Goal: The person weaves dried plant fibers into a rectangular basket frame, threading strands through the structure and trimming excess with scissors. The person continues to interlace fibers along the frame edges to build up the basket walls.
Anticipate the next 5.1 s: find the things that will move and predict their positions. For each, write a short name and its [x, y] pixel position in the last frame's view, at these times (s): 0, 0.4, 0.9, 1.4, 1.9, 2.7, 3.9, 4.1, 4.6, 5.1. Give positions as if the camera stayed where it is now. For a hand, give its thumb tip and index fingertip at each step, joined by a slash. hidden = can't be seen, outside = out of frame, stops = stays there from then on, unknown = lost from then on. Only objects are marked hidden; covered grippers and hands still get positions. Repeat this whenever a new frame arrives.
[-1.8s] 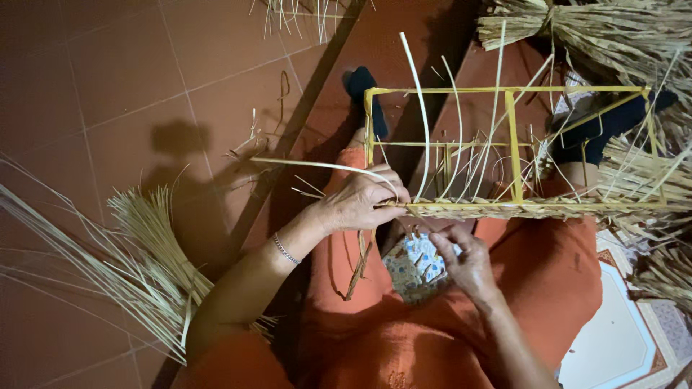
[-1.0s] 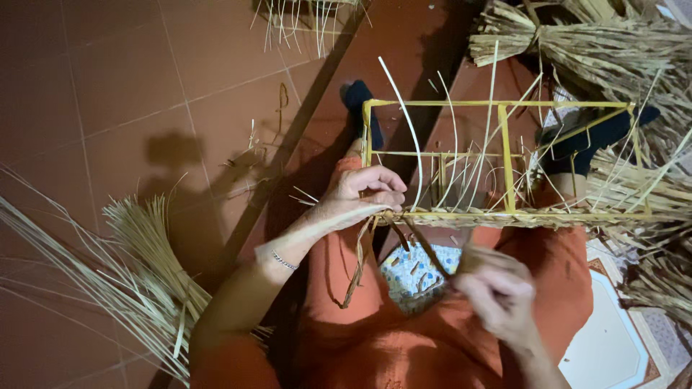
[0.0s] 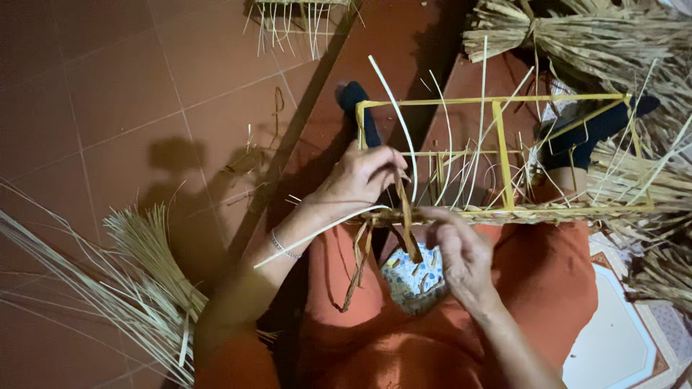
brown fiber weaving strand: [407, 216] [410, 229] [409, 228] [399, 224] [404, 227] [414, 234] [439, 256] [437, 288] [430, 191] [424, 202]
left hand: [396, 171]/[402, 165] [405, 204]/[412, 201] [408, 213]/[413, 202] [410, 209]/[416, 206] [415, 210]/[421, 206] [398, 255]/[415, 208] [418, 201]/[426, 197] [408, 192]/[426, 195] [416, 193]/[405, 148] [417, 179]/[415, 175]
right hand: [440, 236]/[427, 220] [425, 251]/[422, 219] [422, 240]/[420, 214] [418, 223]/[424, 222] [423, 226]/[430, 231] [426, 241]/[428, 235] [455, 287]/[460, 273] [450, 297]/[438, 275] [449, 216]/[454, 244] [446, 228]/[443, 218]

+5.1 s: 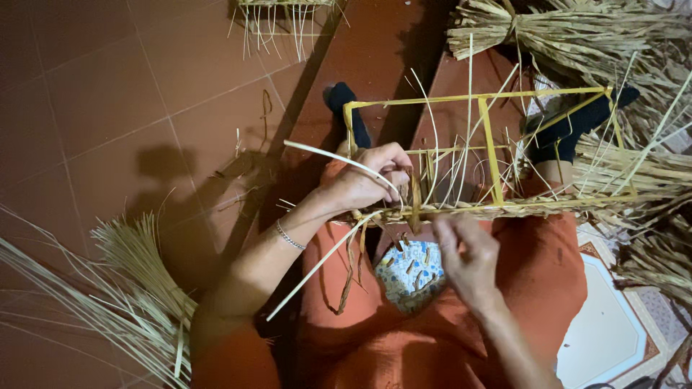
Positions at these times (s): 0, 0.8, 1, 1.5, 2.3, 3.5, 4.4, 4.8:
brown fiber weaving strand: [415, 200] [434, 200] [415, 219] [414, 229] [395, 261] [409, 238] [441, 261] [430, 222]
left hand: [407, 177]/[405, 173] [411, 207]/[412, 194] [401, 203]/[406, 198] [403, 198]/[415, 198] [412, 228]/[414, 212] [398, 220]/[390, 213] [411, 203]/[412, 183] [404, 201]/[419, 197]
right hand: [438, 224]/[435, 215] [426, 235]/[420, 213] [417, 224]/[421, 213] [414, 264]/[414, 254] [409, 234]/[410, 231] [414, 249]/[419, 254] [463, 261]/[461, 272] [451, 237]/[441, 253]

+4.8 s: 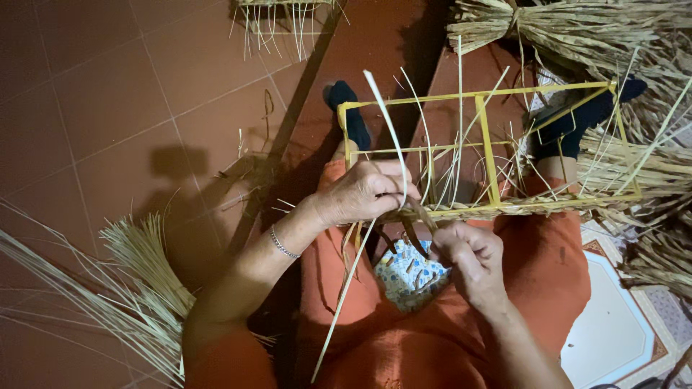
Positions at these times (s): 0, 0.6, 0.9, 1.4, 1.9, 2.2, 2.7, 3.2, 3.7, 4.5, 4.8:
brown fiber weaving strand: [427, 221] [417, 213] [428, 218] [412, 201] [422, 240] [433, 246] [412, 232] [460, 277] [418, 216] [424, 213] [419, 206]
left hand: [401, 200]/[416, 196] [409, 208]/[408, 194] [408, 207]/[407, 195] [409, 207]/[408, 201] [404, 206]/[415, 205] [396, 222]/[416, 207] [401, 225]/[402, 212] [398, 219]/[406, 209] [401, 199]/[403, 172] [419, 198]/[420, 188] [418, 205]/[419, 192]
right hand: [449, 236]/[439, 252] [417, 238]/[415, 216] [423, 239]/[414, 211] [411, 217]/[423, 219] [425, 264]/[432, 263] [422, 248]/[434, 232] [416, 238]/[425, 242] [464, 265]/[454, 253] [431, 237]/[431, 253] [422, 236]/[427, 217] [424, 235]/[426, 215]

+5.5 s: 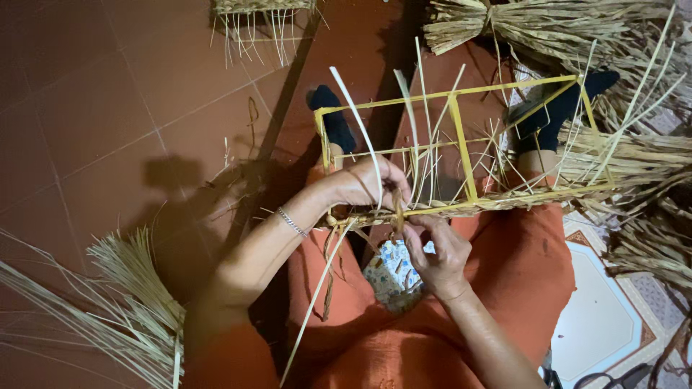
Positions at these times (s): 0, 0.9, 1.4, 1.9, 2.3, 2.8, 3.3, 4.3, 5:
brown fiber weaving strand: [398, 207] [419, 233] [418, 224] [424, 230] [425, 238] stops
large black scissors: hidden hidden hidden hidden hidden hidden hidden [472, 272] [424, 245]
excess fiber ends: [329, 276] [329, 276] [329, 276] [329, 276] [327, 271] [331, 266] [324, 272] [336, 256] [332, 252]
left hand: [403, 205]/[406, 201] [402, 226]/[408, 214] [404, 204]/[395, 203] [388, 165]/[396, 161] [345, 233]/[337, 224] [345, 220]/[356, 222] [336, 227]/[348, 234] [358, 239]/[360, 227] [351, 247]/[361, 252]
right hand: [406, 225]/[415, 217] [418, 249]/[425, 235] [423, 225]/[433, 239] [448, 238]/[451, 231] [587, 311]/[586, 312] [576, 340]/[575, 338] [581, 327]/[578, 317] [488, 262]/[459, 257] [443, 255]/[434, 262]

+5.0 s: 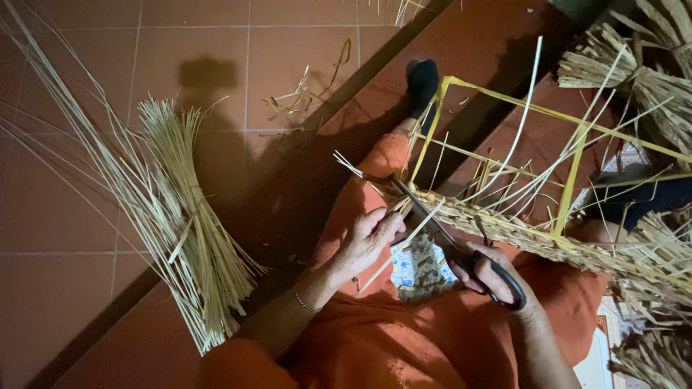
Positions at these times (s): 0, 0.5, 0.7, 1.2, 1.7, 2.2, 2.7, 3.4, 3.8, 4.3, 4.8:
yellow basket frame with woven side: [560, 194] [562, 191] [562, 192] [571, 194] [575, 192] [568, 192] [569, 196] [567, 197] [562, 192] [562, 192] [540, 189]
large black scissors: [463, 253] [461, 250] [460, 272] [443, 296] [445, 297] [430, 288] [413, 269] [405, 250] [440, 309] outside outside
excess fiber ends: [389, 214] [390, 209] [372, 213] [383, 186] [396, 180] [384, 180] [377, 188] [365, 186] [299, 194] hidden hidden
left hand: [398, 220]/[401, 229] [394, 212]/[396, 227] [378, 213]/[381, 218] [402, 190]/[406, 182] [427, 190]/[435, 185] [407, 190]/[399, 187] [400, 194]/[391, 207] [383, 191]/[381, 201] [305, 187]/[310, 191] [313, 190]/[306, 167] [442, 233]/[460, 208]
right hand: [482, 270]/[461, 273] [460, 262]/[458, 269] [450, 285]/[446, 261] [447, 299]/[435, 283] [454, 301]/[440, 289] [455, 297]/[435, 290] [437, 289]/[416, 276] [414, 256]/[407, 262] [446, 318]/[443, 286] outside outside

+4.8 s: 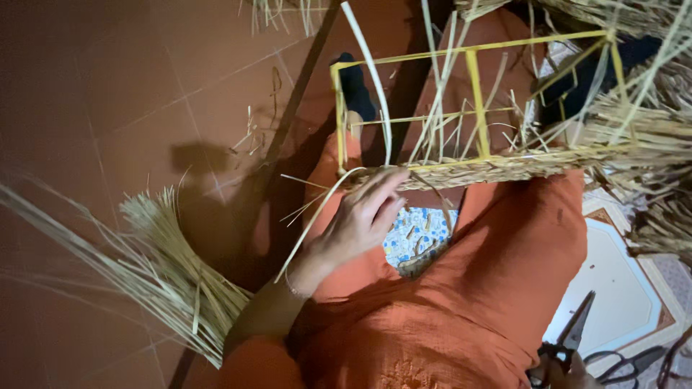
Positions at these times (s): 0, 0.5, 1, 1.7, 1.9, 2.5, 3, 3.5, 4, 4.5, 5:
brown fiber weaving strand: [443, 203] [443, 203] [434, 200] [420, 166] [419, 161] [409, 165] [420, 158] [415, 167] [421, 165] [415, 171] [420, 165]
large black scissors: [564, 346] [576, 335] stops
left hand: [400, 201]/[402, 172] [418, 156]/[412, 140] [409, 168]/[414, 162] [405, 168]/[402, 148] [408, 175]/[407, 154] [402, 163]/[404, 156] [418, 164]/[412, 149] [409, 161]/[415, 159] [406, 165]/[404, 157] [405, 162]/[415, 168] [408, 159]/[413, 155]
right hand: [553, 333]/[560, 345] [463, 231]/[475, 215] [428, 217]/[444, 205] [430, 196]/[432, 209] [426, 186]/[423, 200] [414, 198]/[418, 174] [421, 192]/[426, 173] [415, 181]/[421, 177] stops

